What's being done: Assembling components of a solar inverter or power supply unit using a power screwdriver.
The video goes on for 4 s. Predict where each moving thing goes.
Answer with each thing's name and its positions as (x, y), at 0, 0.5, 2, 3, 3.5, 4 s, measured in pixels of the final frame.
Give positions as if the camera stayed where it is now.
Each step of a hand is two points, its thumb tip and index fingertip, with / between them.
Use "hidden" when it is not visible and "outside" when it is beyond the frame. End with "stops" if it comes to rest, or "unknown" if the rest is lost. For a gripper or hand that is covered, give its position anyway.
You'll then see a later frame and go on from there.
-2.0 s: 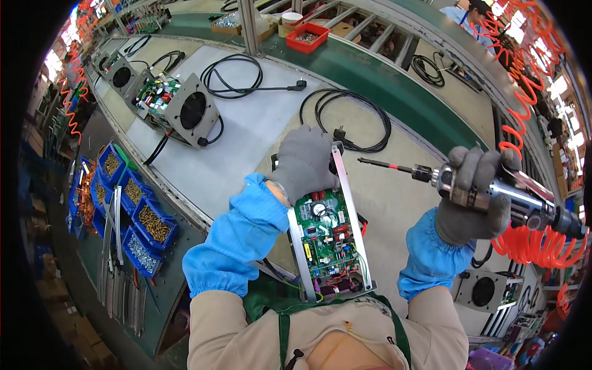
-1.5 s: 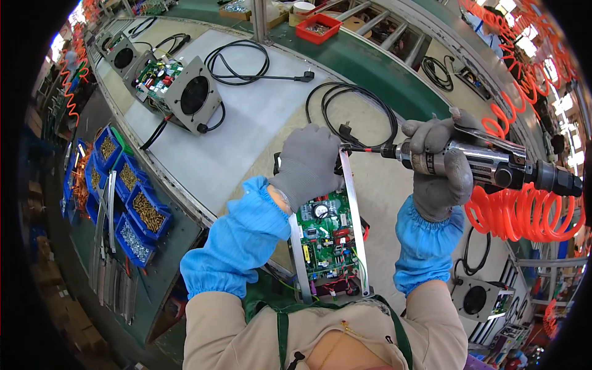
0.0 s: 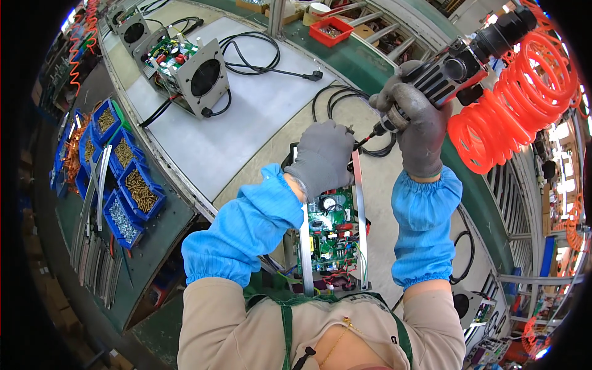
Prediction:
pneumatic screwdriver: (435, 83) (426, 93) (410, 139) (391, 129) (330, 129) (321, 95)
open inverter unit with circuit board: (331, 225) (340, 228) (331, 223) (338, 224) (340, 225) (346, 224)
left hand: (347, 177)/(340, 151) (345, 176)/(342, 153) (282, 166)/(293, 160) (301, 190)/(303, 148) stops
right hand: (400, 88)/(397, 68) (409, 84)/(400, 61) (452, 130)/(428, 73) (416, 118)/(407, 53) (334, 171)/(310, 86) (311, 98)/(299, 35)

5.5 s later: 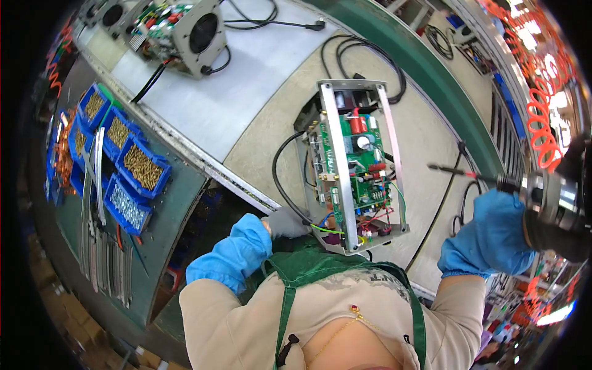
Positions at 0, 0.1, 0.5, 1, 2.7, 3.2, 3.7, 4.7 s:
pneumatic screwdriver: hidden hidden (491, 320) (463, 344) hidden hidden hidden hidden
open inverter unit with circuit board: (354, 166) (358, 167) (384, 175) (369, 171) (465, 256) stops
open inverter unit with circuit board: (178, 33) (178, 33) (178, 33) (178, 33) (178, 33) (178, 30) (249, 67) (295, 99)
beige pallet board: (356, 153) (362, 156) (396, 164) (398, 169) (442, 213) stops
white pallet board: (205, 74) (205, 74) (205, 74) (205, 74) (220, 57) (214, 59) (264, 94) (299, 114)
left hand: (312, 229)/(305, 227) (317, 230)/(311, 228) (310, 203)/(311, 194) (259, 159)/(255, 152) (200, 83)/(197, 79) (214, 73)/(206, 71) (298, 134)/(292, 128) (293, 155)/(297, 152)

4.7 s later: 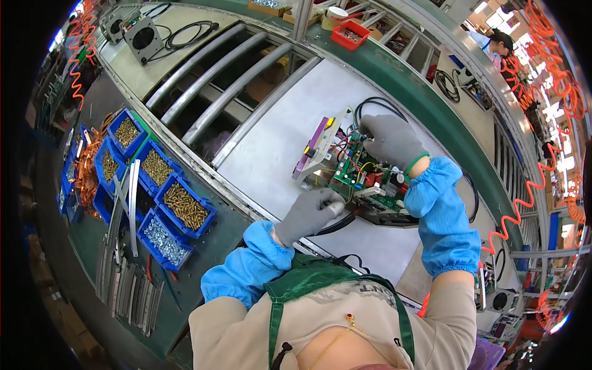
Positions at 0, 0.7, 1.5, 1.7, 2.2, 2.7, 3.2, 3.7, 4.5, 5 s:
left hand: (342, 209)/(342, 206) (353, 187)/(360, 188) (330, 171)/(339, 174) (333, 173)/(339, 174) (332, 175)/(333, 170) (329, 177)/(335, 171) (331, 176)/(339, 178) (336, 181)/(332, 181) (323, 176)/(336, 186) (330, 185)/(337, 176)
right hand: (368, 142)/(367, 135) (355, 165)/(354, 151) (344, 172)/(333, 160) (347, 170)/(335, 158) (344, 171)/(337, 166) (350, 157)/(353, 154) (348, 160)/(355, 152) (348, 163)/(346, 156) (344, 181)/(336, 172) (351, 168)/(352, 165)

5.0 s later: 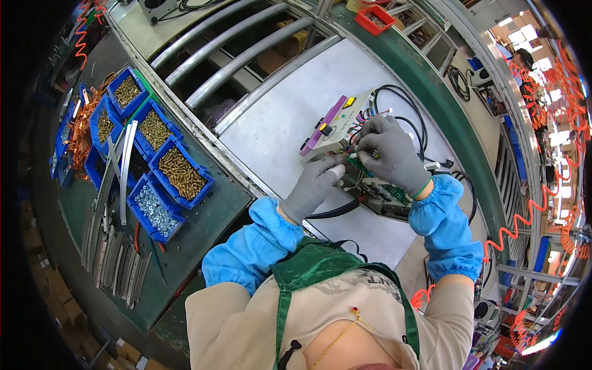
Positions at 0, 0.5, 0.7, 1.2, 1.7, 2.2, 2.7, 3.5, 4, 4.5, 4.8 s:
open inverter unit with circuit board: (366, 160) (367, 158) (366, 158) (365, 157) (380, 158) stops
left hand: (339, 168)/(347, 160) (340, 170)/(348, 164) (340, 169)/(348, 163) (342, 170)/(349, 171) (315, 217)/(313, 204) (345, 223)/(352, 199) (357, 215)/(367, 196) (368, 179)/(361, 202) (355, 174)/(360, 176) (359, 171)/(363, 174) (367, 178)/(369, 171)
right hand: (365, 154)/(366, 150) (360, 153)/(363, 147) (361, 152)/(363, 147) (359, 151)/(364, 148) (337, 211)/(335, 199) (347, 218)/(360, 195) (349, 217)/(354, 200) (367, 200)/(375, 185) (383, 167)/(386, 165) (386, 166)/(390, 169) (388, 166)/(392, 171)

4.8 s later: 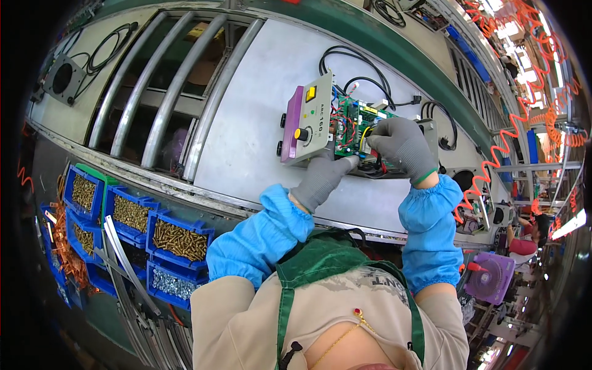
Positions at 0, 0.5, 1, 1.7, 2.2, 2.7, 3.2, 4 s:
left hand: (356, 157)/(352, 147) (363, 152)/(356, 144) (357, 149)/(334, 136) (356, 155)/(338, 138) (367, 155)/(344, 138) (361, 173)/(349, 163) (351, 130)/(346, 121) (347, 159)/(335, 142)
right hand: (373, 139)/(377, 141) (373, 137)/(376, 135) (372, 138)/(380, 139) (370, 139)/(379, 139) (365, 146)/(377, 145) (380, 122)/(374, 117) (401, 188)/(398, 174) (405, 251)/(412, 242)

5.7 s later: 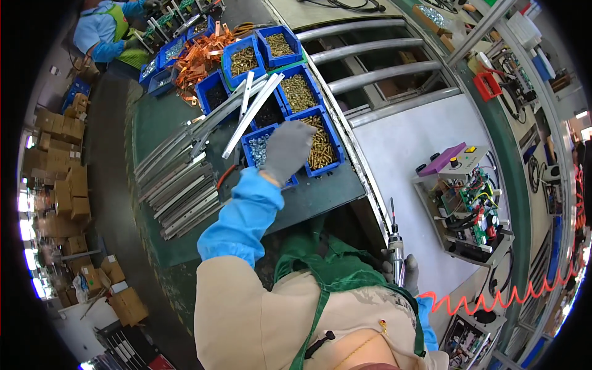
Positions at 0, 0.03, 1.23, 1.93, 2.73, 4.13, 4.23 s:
pneumatic screwdriver: (396, 257) (396, 258) (401, 260) (406, 262) (405, 248) (450, 335) (452, 333)
silver metal rail: (253, 115) (253, 115) (253, 115) (253, 115) (251, 110) (479, 220) (476, 221)
brass screw: hidden hidden (394, 178) (408, 179) (406, 165) (500, 291) (502, 287)
left hand: (304, 137)/(305, 130) (310, 138)/(311, 131) (393, 179)/(397, 181) (403, 179)/(409, 182) (236, 110)/(230, 107) (477, 225)/(487, 231) (474, 225)/(484, 231)
right hand: (415, 256)/(386, 253) (414, 256)/(386, 253) (393, 284)/(408, 240) (394, 285)/(414, 242) (401, 270)/(414, 229) (446, 353)/(452, 326) (448, 351)/(454, 323)

